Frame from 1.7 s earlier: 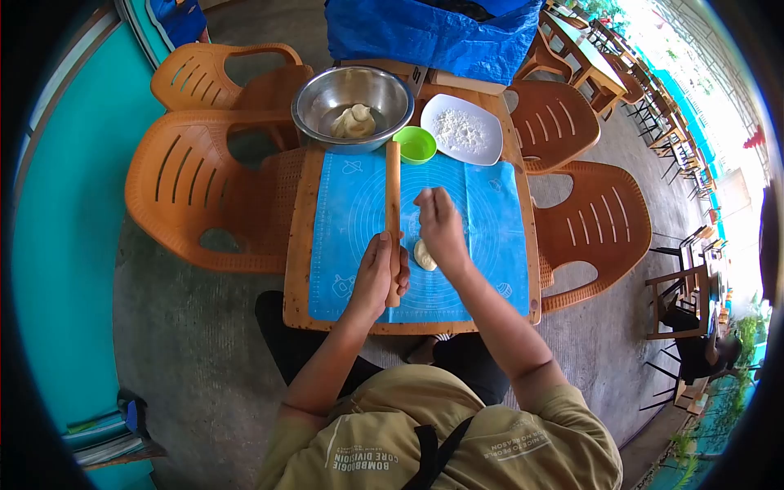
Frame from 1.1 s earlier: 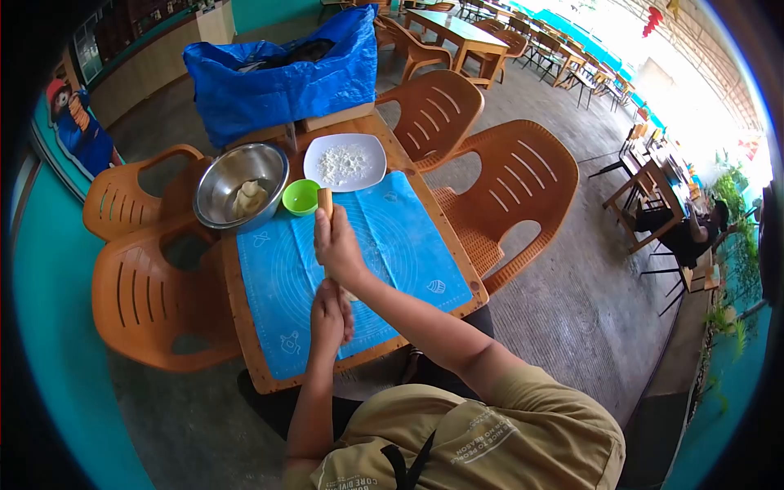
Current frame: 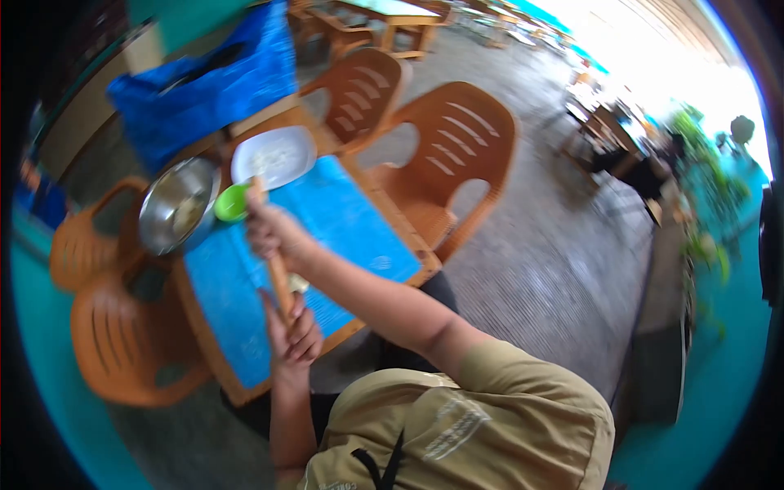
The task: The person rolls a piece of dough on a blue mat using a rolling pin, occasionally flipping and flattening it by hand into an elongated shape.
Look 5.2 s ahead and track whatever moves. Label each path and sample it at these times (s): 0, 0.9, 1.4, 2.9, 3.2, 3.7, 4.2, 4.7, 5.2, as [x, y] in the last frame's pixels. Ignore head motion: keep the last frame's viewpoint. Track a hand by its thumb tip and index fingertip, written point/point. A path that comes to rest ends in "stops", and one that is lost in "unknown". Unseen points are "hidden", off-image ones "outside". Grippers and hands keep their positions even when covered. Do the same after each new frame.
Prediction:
wooden rolling pin: [274, 260] [258, 298] [242, 289] [211, 324] [217, 320] [271, 294] [316, 296] [313, 279] [283, 256]
left hand: [259, 288]/[293, 309] [183, 248]/[202, 283] [177, 250]/[198, 275] [191, 315]/[201, 299] [199, 311]/[206, 295] [252, 275]/[268, 261] [298, 279]/[320, 293] [292, 279]/[321, 288] [277, 270]/[316, 278]
right hand: [253, 187]/[254, 217] [251, 315]/[286, 313] [261, 298]/[274, 284] [224, 217]/[228, 204] [225, 203]/[223, 200] [240, 271]/[246, 272] [268, 222]/[271, 205] [268, 216]/[277, 239] [260, 201]/[263, 236]

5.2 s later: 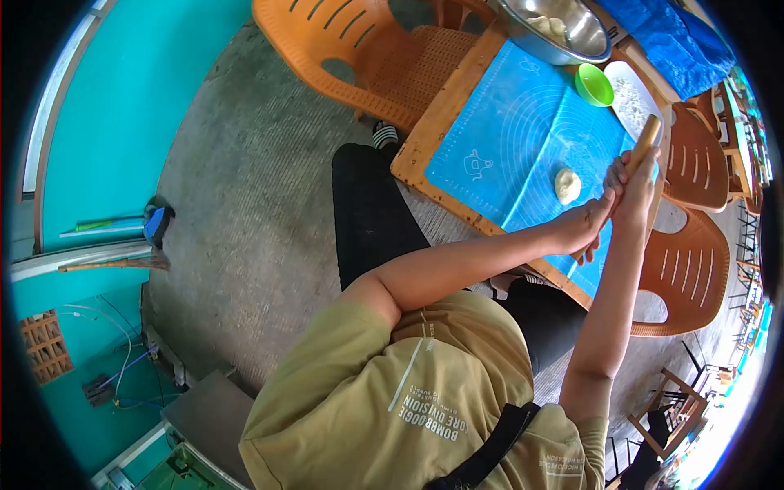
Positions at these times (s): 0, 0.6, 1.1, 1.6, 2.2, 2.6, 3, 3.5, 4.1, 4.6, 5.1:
wooden rolling pin: [616, 186] [586, 146] [595, 152] [596, 155] [572, 197] [571, 194] [572, 188] [573, 178] [579, 175] [578, 161] [578, 151]
left hand: [609, 188]/[602, 228] [576, 38]/[583, 49] [608, 63]/[602, 83] [572, 77]/[570, 92] [557, 189]/[554, 170] [558, 181]/[554, 168] [569, 165]/[570, 140] [575, 141]/[576, 108] [573, 157]/[575, 127] [576, 127]/[576, 98] [582, 105]/[577, 74]
right hand: [657, 145]/[624, 155] [586, 128]/[577, 160] [607, 146]/[585, 191] [622, 197]/[627, 183] [599, 197]/[601, 213] [597, 192]/[605, 184] [599, 176]/[621, 161] [607, 154]/[623, 144] [581, 189]/[598, 167] [591, 158]/[601, 142] [597, 136]/[609, 125]

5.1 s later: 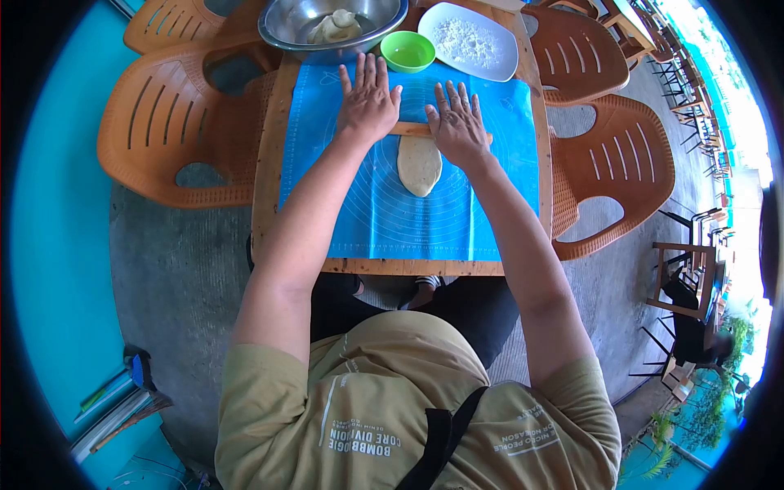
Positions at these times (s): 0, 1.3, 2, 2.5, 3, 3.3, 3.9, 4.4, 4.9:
wooden rolling pin: [418, 130] [415, 130] [414, 115] [412, 113] [419, 171] [417, 160] [416, 145] [420, 146] [420, 138]
left hand: [397, 82]/[378, 54] [391, 114]/[372, 88] [388, 83]/[369, 87] [397, 88]/[371, 101] [395, 141]/[380, 111] [393, 122]/[373, 89] [390, 89]/[375, 61] [397, 162]/[390, 124] [396, 145]/[391, 109]
right hand: [428, 103]/[440, 81] [429, 121]/[438, 95] [439, 101]/[449, 90] [443, 120]/[446, 107] [440, 172]/[453, 140] [438, 148]/[451, 118] [439, 118]/[452, 96] [438, 172]/[450, 138] [437, 156]/[450, 122]

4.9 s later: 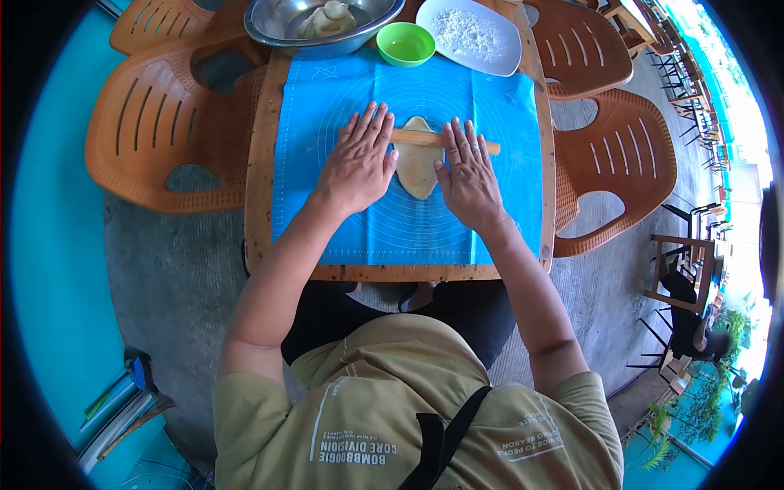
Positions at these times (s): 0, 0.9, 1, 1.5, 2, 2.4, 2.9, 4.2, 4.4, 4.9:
wooden rolling pin: [420, 138] [420, 119] [420, 117] [419, 111] [420, 101] [425, 127] [419, 183] [419, 184] [417, 180] [419, 170]
left hand: [394, 146]/[389, 107] [397, 100]/[378, 69] [397, 96]/[378, 66] [397, 83]/[375, 57] [401, 77]/[382, 74] [406, 128]/[393, 110] [400, 188]/[389, 164] [399, 170]/[395, 132] [397, 161]/[394, 126] [396, 135]/[385, 98]

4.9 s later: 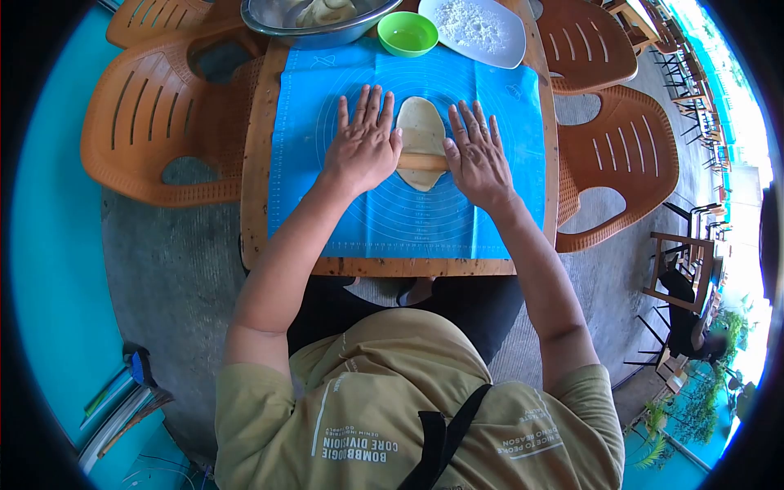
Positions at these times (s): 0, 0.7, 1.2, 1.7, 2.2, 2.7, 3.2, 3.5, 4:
wooden rolling pin: [420, 162] [423, 159] [422, 152] [424, 142] [425, 130] [426, 129] [425, 123] [426, 117] [427, 110]
left hand: [397, 125]/[386, 88] [408, 139]/[391, 93] [399, 170]/[390, 123] [402, 139]/[386, 99] [398, 103]/[382, 70] [407, 110]/[386, 68] [408, 148]/[393, 111] [405, 138]/[394, 103] [407, 115]/[396, 80]

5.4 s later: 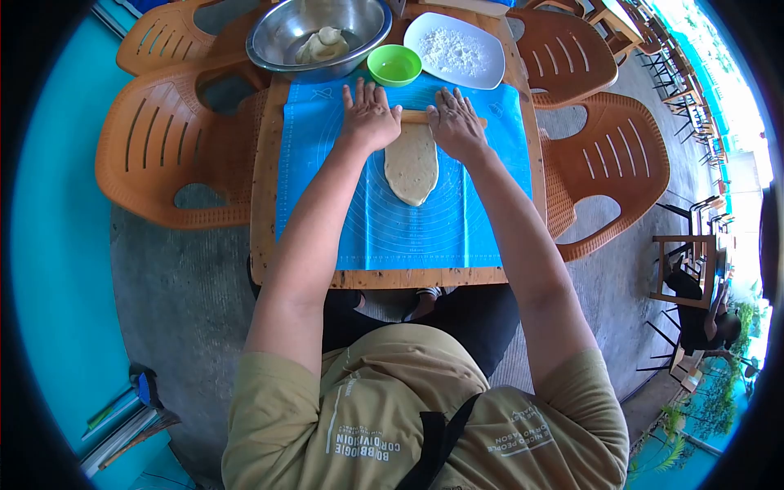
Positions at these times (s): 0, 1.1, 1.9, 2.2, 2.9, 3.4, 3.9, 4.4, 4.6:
wooden rolling pin: [414, 118] [410, 102] [414, 196] [414, 190] [412, 164] [416, 158] [415, 137] [416, 134] [416, 129]
left hand: [396, 103]/[374, 79] [377, 105]/[377, 88] [385, 201]/[381, 165] [392, 183]/[375, 144] [390, 127]/[371, 96] [394, 177]/[381, 140] [391, 124]/[379, 96] [399, 164]/[387, 128] [400, 158]/[388, 122]
right hand: [430, 103]/[440, 87] [446, 107]/[444, 94] [451, 204]/[450, 176] [442, 190]/[451, 155] [438, 137]/[453, 115] [437, 181]/[446, 147] [434, 129]/[443, 105] [434, 161]/[443, 128] [433, 156]/[442, 124]

